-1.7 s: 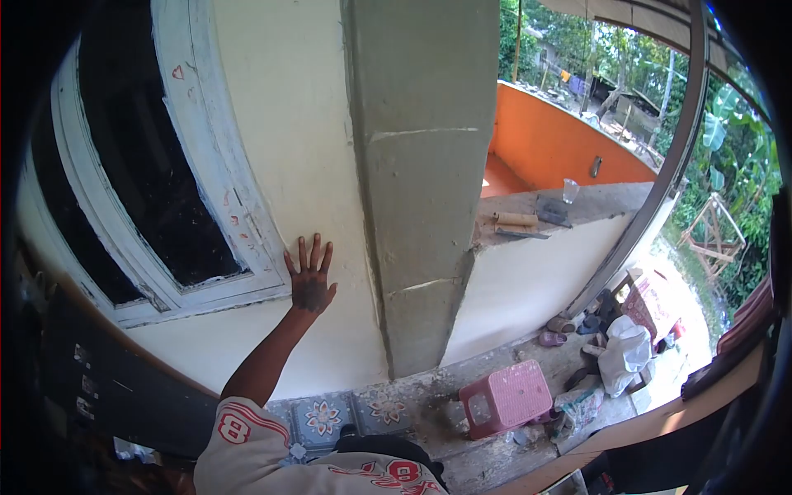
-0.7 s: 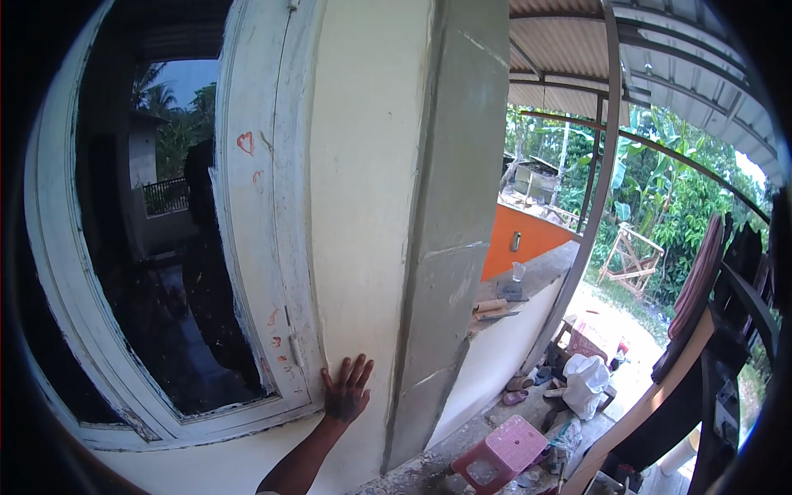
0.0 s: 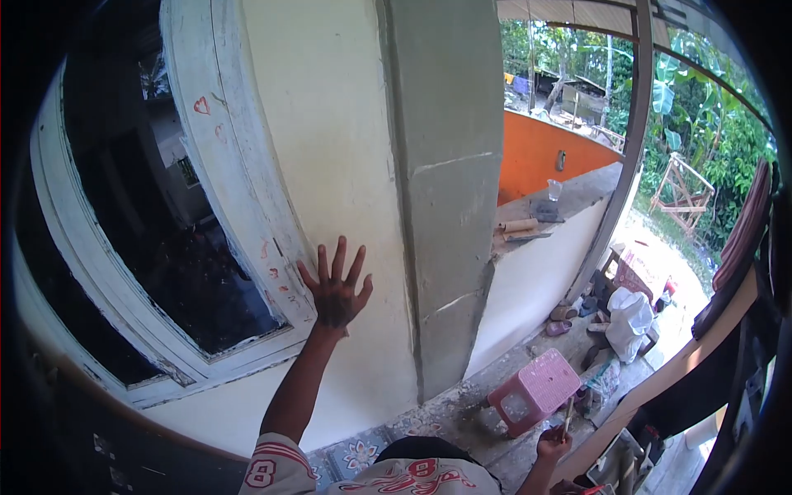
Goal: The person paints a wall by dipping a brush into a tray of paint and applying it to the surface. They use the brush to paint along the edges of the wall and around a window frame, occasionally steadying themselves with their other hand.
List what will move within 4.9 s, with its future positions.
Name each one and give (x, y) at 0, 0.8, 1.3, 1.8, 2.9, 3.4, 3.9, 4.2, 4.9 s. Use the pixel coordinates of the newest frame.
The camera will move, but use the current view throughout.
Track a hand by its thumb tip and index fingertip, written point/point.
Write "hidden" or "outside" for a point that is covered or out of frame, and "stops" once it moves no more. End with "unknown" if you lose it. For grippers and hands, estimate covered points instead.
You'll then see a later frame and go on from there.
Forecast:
small paintbrush with white and red handle: (568, 417) (556, 408) (497, 374) (471, 385) (496, 348) (499, 333) (496, 289) (487, 299) (492, 289)
left hand: (368, 278)/(364, 248) (356, 251)/(348, 224) (358, 261)/(356, 237) (362, 269)/(362, 249) (367, 265)/(362, 248) (355, 211)/(338, 189) (372, 214)/(355, 189) (374, 215)/(358, 190) (379, 227)/(361, 200)
right hand: (568, 432)/(566, 426) (559, 421)/(554, 415) (510, 389)/(500, 382) (483, 398)/(474, 391) (511, 355)/(502, 355) (502, 339)/(498, 340) (498, 300)/(501, 299) (485, 309)/(490, 308) (492, 303)/(495, 304)

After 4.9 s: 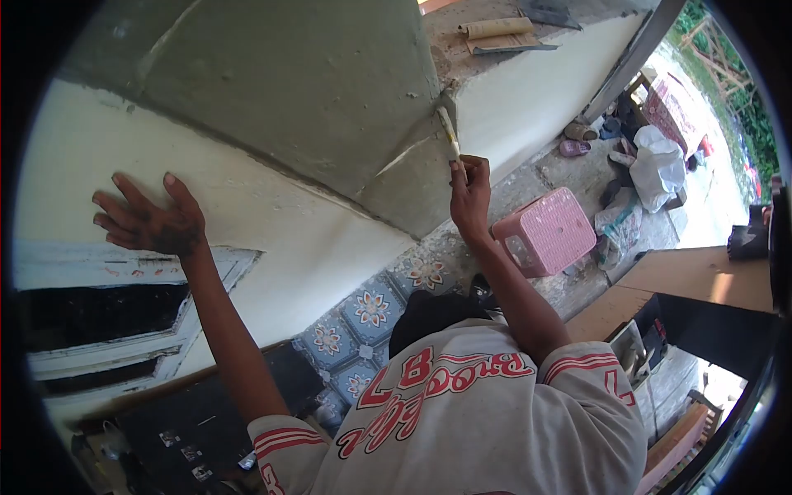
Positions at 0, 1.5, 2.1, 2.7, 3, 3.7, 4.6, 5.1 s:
small paintbrush with white and red handle: (453, 141) (450, 140) (441, 144) (442, 148) stops
left hand: (172, 170)/(120, 171) (378, 216)/(389, 213) (328, 232)/(328, 217) (361, 233)/(369, 219) (361, 229)/(369, 216) (371, 230)/(378, 215) (375, 232)/(382, 214) (323, 228)/(327, 219)
right hand: (453, 165)/(460, 164) (445, 157)/(454, 148) (437, 160)/(447, 151) (439, 161)/(447, 154) (442, 160)/(449, 153) (441, 163)/(447, 156) stops

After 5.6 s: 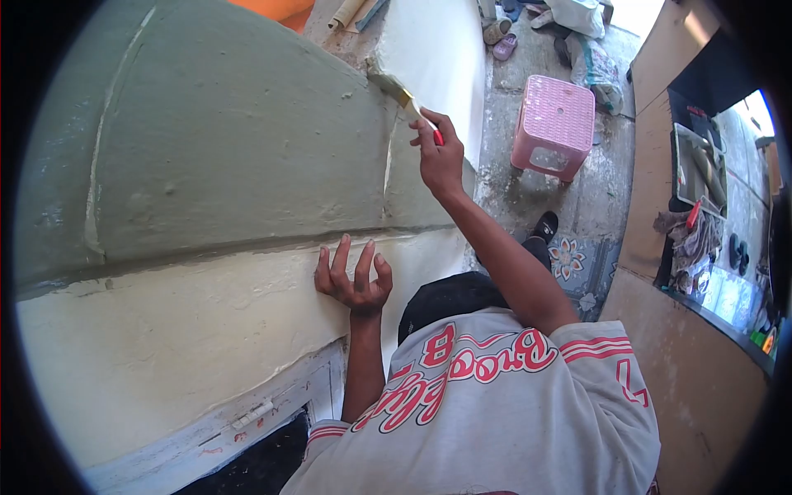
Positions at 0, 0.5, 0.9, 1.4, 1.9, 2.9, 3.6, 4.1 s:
small paintbrush with white and red handle: (415, 114) (400, 108) (417, 117) (433, 131) (431, 139) (449, 143) (424, 123) (423, 117)
right hand: (421, 122)/(421, 113) (413, 122)/(413, 113) (425, 126)/(424, 119) (439, 138)/(439, 132) (435, 149)/(438, 140) (450, 145)/(452, 141) (429, 142)/(430, 131) (427, 135)/(428, 122)

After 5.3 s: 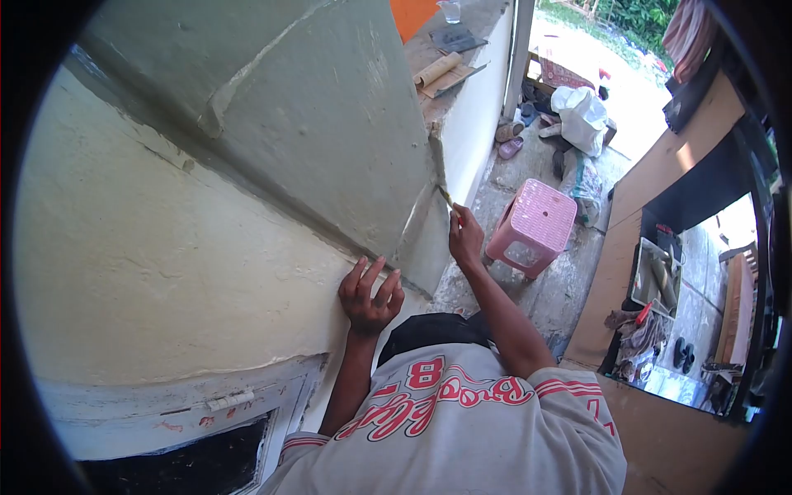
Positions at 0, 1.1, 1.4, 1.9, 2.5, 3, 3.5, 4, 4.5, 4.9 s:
small paintbrush with white and red handle: (450, 204) (464, 199) (468, 198) (459, 211) (462, 220) (466, 206) (461, 210) (455, 216) (459, 210) (533, 229)
left hand: (394, 281)/(396, 274) (506, 202)/(506, 194) (458, 112)/(452, 105) (459, 125)/(450, 111) (469, 92)/(463, 79) (451, 79)/(445, 76) (466, 118)/(458, 119) (485, 120)/(462, 119) (480, 124)/(459, 128) (483, 121)/(464, 125)
right hand: (454, 211)/(457, 204) (463, 211)/(468, 201) (467, 210)/(471, 201) (459, 221)/(461, 214) (461, 228)/(463, 222) (464, 219)/(467, 211) (461, 218)/(464, 215) (455, 215)/(457, 211) (460, 216)/(461, 212) (534, 236)/(535, 232)

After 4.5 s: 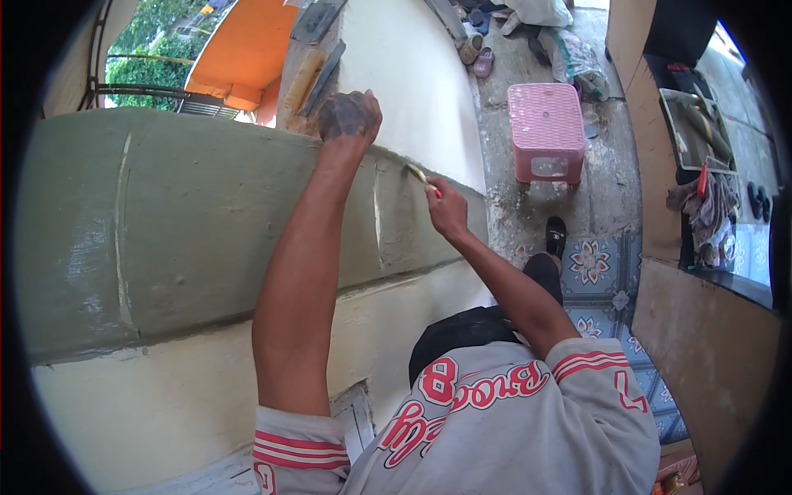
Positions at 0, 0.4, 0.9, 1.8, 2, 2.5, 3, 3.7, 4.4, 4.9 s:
small paintbrush with white and red handle: (424, 181) (515, 157) (701, 127) (700, 132) (702, 140) (712, 157) (605, 161) (433, 181) (418, 175) (416, 177)
left hand: (368, 94)/(355, 112) (367, 90)/(357, 106) (365, 85)/(352, 94) (353, 98)/(343, 106) (355, 96)/(346, 105) (357, 77)/(343, 93) (372, 87)/(352, 99) (377, 94)/(354, 106) stops
right hand: (427, 188)/(430, 181) (518, 165)/(520, 157) (703, 127)/(705, 124) (702, 128)/(701, 130) (702, 143)/(703, 142) (720, 168)/(714, 165) (620, 172)/(616, 173) (443, 182)/(440, 183) (434, 183)/(430, 180) (438, 184)/(429, 181)

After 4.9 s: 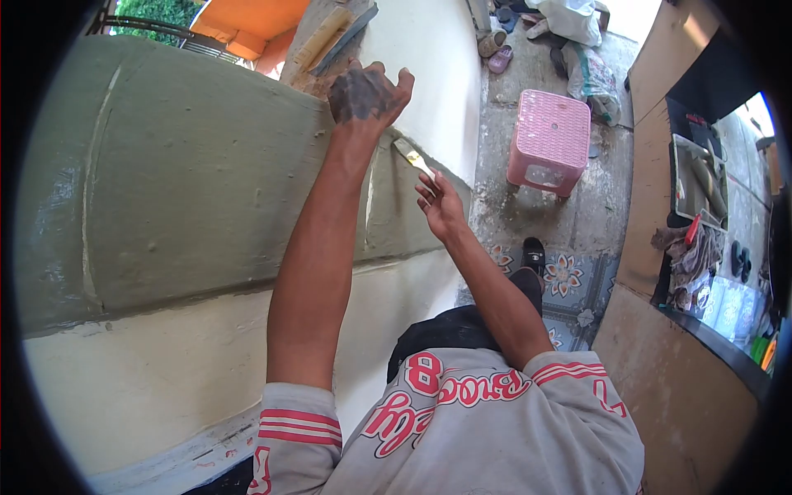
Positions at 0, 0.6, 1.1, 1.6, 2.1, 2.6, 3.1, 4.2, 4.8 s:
small paintbrush with white and red handle: (418, 162) (419, 165) (415, 160) (427, 161) (432, 173) (443, 181) (447, 180) (442, 177) (445, 174)
left hand: (401, 69)/(375, 76) (402, 71)/(376, 78) (404, 73)/(377, 77) (405, 76)/(377, 81) (406, 79)/(378, 82) (406, 78)/(378, 81) (409, 80)/(382, 82) (412, 85)/(385, 81) (411, 86)/(385, 81)
right hand: (439, 174)/(430, 168) (435, 176)/(426, 169) (432, 171)/(425, 164) (442, 171)/(437, 166) (445, 178)/(440, 176) (450, 180)/(445, 179) (458, 183)/(450, 182) stops

